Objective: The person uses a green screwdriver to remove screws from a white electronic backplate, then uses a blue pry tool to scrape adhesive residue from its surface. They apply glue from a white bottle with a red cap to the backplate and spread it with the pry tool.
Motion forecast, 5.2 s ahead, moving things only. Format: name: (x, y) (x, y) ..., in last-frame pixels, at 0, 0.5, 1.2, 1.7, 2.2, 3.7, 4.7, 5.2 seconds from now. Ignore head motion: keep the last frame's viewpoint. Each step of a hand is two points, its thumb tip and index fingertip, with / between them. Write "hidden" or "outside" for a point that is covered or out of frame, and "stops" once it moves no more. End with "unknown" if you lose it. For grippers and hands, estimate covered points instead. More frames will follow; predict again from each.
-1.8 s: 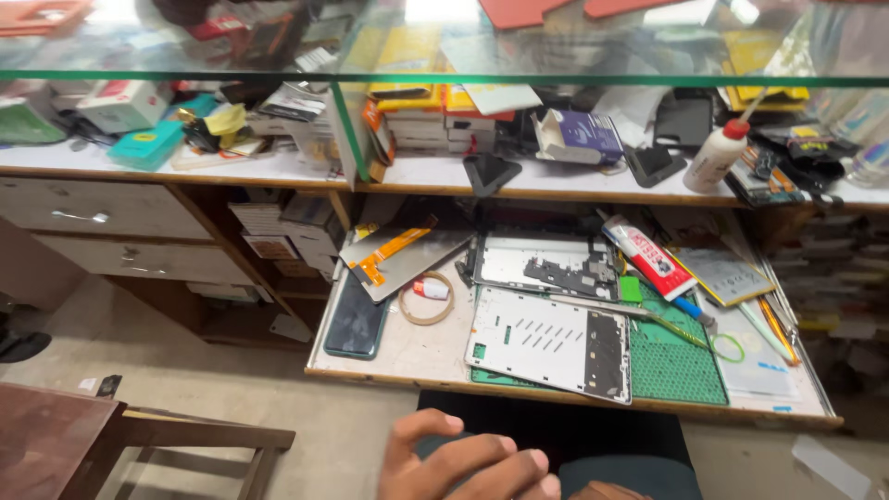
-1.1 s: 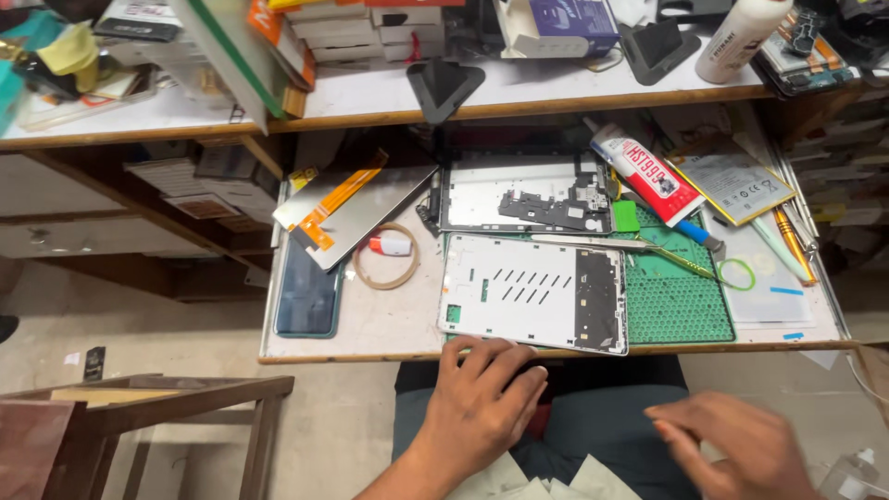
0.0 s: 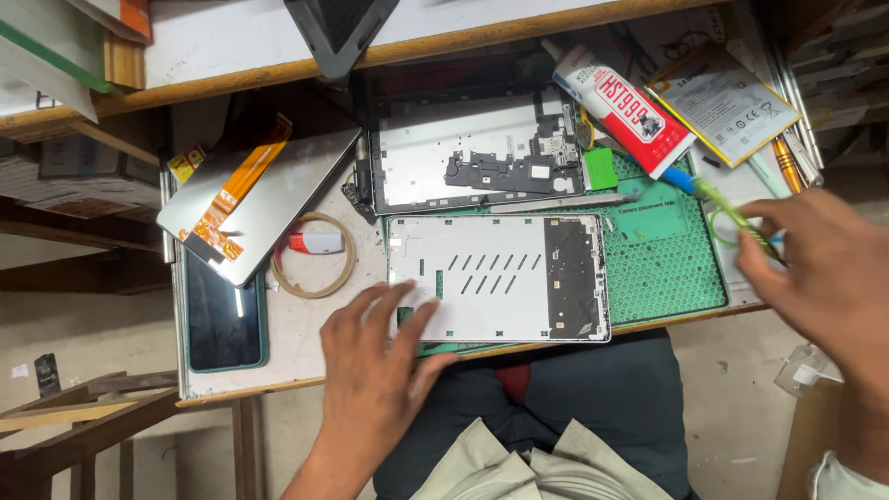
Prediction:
white tablet backplate: (499, 279) (498, 281) (509, 311) (504, 315) stops
green screwdriver: (733, 215) (687, 295) (669, 402) (723, 314) (702, 314) (649, 268) (638, 286) (626, 297)
left hand: (454, 360)/(429, 303) (480, 365)/(471, 329) (491, 350)/(508, 321) (489, 346)/(499, 312) (484, 347)/(498, 315) (489, 346)/(497, 317) stops
right hand: (743, 238)/(751, 215) (649, 294)/(641, 273) (624, 395)/(623, 380) (667, 300)/(672, 279) (645, 298)/(655, 285) (589, 271)/(602, 259) (578, 275)/(597, 268) (569, 278)/(583, 272)

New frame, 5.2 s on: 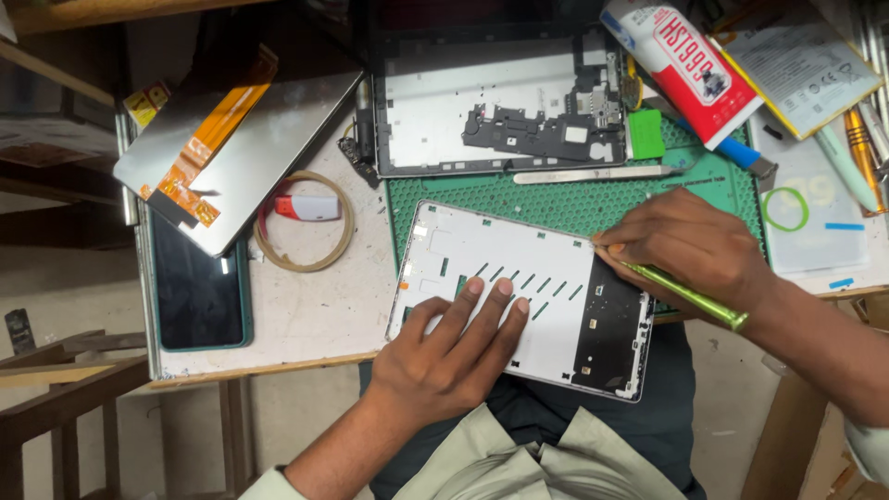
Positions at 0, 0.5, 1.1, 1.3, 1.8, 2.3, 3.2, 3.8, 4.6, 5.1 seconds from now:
white tablet backplate: (522, 299) (522, 299) (524, 303) (525, 307) (508, 247) (526, 304) stops
green screwdriver: (681, 290) (657, 284) (514, 243) (485, 233) (521, 216) (676, 278) (654, 285) (485, 236) (559, 258) (582, 260)
left hand: (506, 332)/(515, 301) (507, 335)/(517, 301) (497, 336)/(516, 300) (500, 337)/(516, 303) (503, 273)/(505, 247) (493, 345)/(514, 312) (497, 334)/(514, 301) stops
right hand: (601, 260)/(619, 255) (581, 255)/(601, 249) (462, 227)/(470, 217) (439, 220)/(439, 207) (491, 215)/(480, 198) (622, 268)/(625, 252) (595, 262)/(600, 252) (455, 224)/(452, 208) (518, 236)/(524, 230) (525, 242)/(525, 224)

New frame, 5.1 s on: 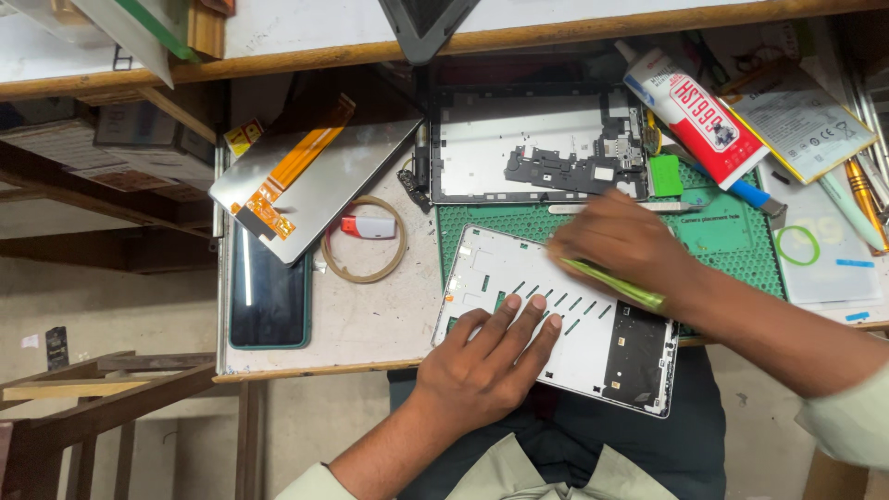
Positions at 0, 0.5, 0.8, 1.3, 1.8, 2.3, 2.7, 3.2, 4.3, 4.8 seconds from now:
white tablet backplate: (558, 318) (559, 319) (557, 316) (556, 319) (558, 319) (557, 320) (556, 321) (561, 320) (555, 311) (552, 300)
green screwdriver: (611, 282) (729, 321) (684, 308) (522, 255) (517, 308) (519, 281) (526, 239) (640, 286) (634, 290) (513, 248)
left hand: (534, 343)/(548, 315) (530, 348)/(545, 316) (531, 347)/(548, 315) (531, 351)/(547, 316) (531, 349)/(543, 321) (530, 351)/(544, 318) (529, 348)/(543, 314) (528, 348)/(545, 316) (533, 331)/(539, 308) (539, 323)/(545, 298)
right hand: (558, 265)/(559, 249) (656, 292)/(671, 285) (618, 278)/(630, 273) (483, 243)/(486, 233) (462, 292)/(476, 285) (467, 294)/(473, 277) (475, 241)/(487, 232) (598, 276)/(602, 262) (594, 273)/(592, 257) (480, 234)/(483, 226)

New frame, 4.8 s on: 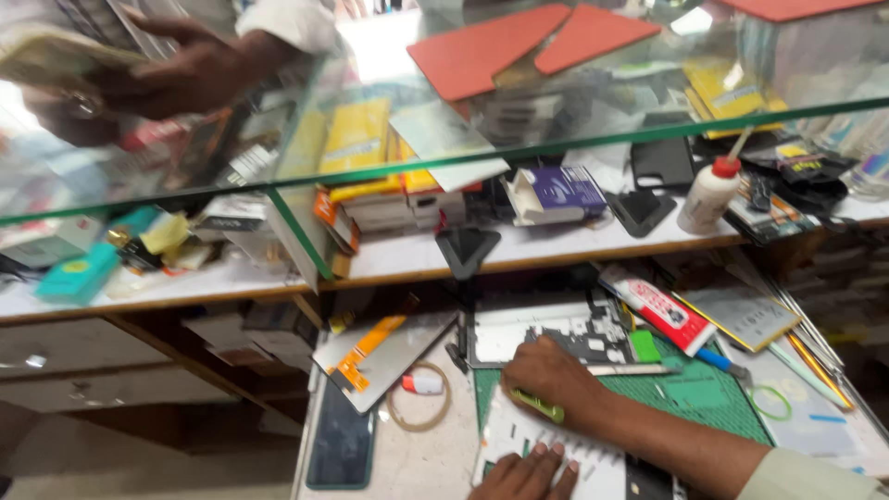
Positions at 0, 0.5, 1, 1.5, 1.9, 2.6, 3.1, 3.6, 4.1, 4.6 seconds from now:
green screwdriver: (535, 404) (712, 402) (703, 487) outside (752, 492) (733, 455) (560, 417) (684, 437) (583, 415) (562, 387)
left hand: (567, 481)/(569, 455) outside/(572, 465) (617, 488)/(601, 481) outside outside outside/(589, 469) (585, 496)/(586, 472) outside/(583, 476) (592, 479)/(599, 466) (599, 468)/(600, 453)
right hand: (507, 393)/(509, 386) (660, 414)/(657, 401) outside/(643, 491) (718, 471)/(714, 450) (696, 465)/(697, 445) (677, 445)/(678, 431) (531, 413)/(527, 399) (641, 435)/(633, 417) (554, 415)/(554, 406) (524, 393)/(520, 382)

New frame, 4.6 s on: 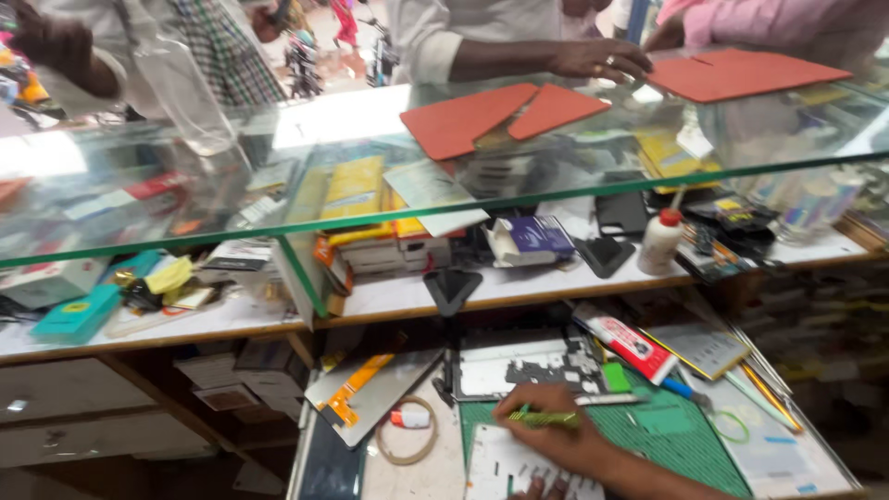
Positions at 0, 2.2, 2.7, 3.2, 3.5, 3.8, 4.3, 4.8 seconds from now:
white tablet backplate: (549, 475) (562, 471) (557, 477) (560, 487) outside outside outside outside
green screwdriver: (542, 417) hidden (658, 485) outside outside outside (679, 485) (665, 462)
right hand: (507, 423)/(503, 413) (659, 465)/(638, 448) outside outside outside outside outside/(650, 466) outside/(651, 479)

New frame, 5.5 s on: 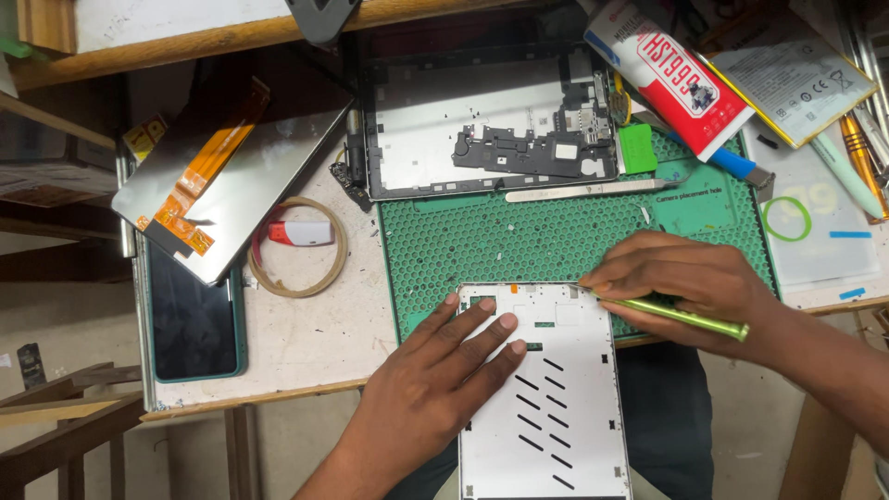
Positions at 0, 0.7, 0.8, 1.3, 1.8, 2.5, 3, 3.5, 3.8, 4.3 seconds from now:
green screwdriver: (674, 314) (537, 308) (571, 305) (850, 224) (786, 213) (818, 176) stops
blue pry tool: (732, 162) (732, 162) (732, 162) (732, 162) (732, 162) (737, 130) (769, 102) (735, 199) (714, 258) (642, 289)
red and white glue tube: (671, 75) (671, 75) (671, 75) (671, 75) (671, 75) (669, 62) (672, 47) (666, 70) stops
right hand: (608, 316)/(610, 299) (504, 314)/(497, 292) (531, 307)/(528, 291) (752, 250)/(779, 258) (763, 184)/(798, 165) (754, 153)/(773, 121) (854, 90)/(830, 93) outside/(859, 169) (653, 298)/(648, 277) (602, 296)/(594, 276)

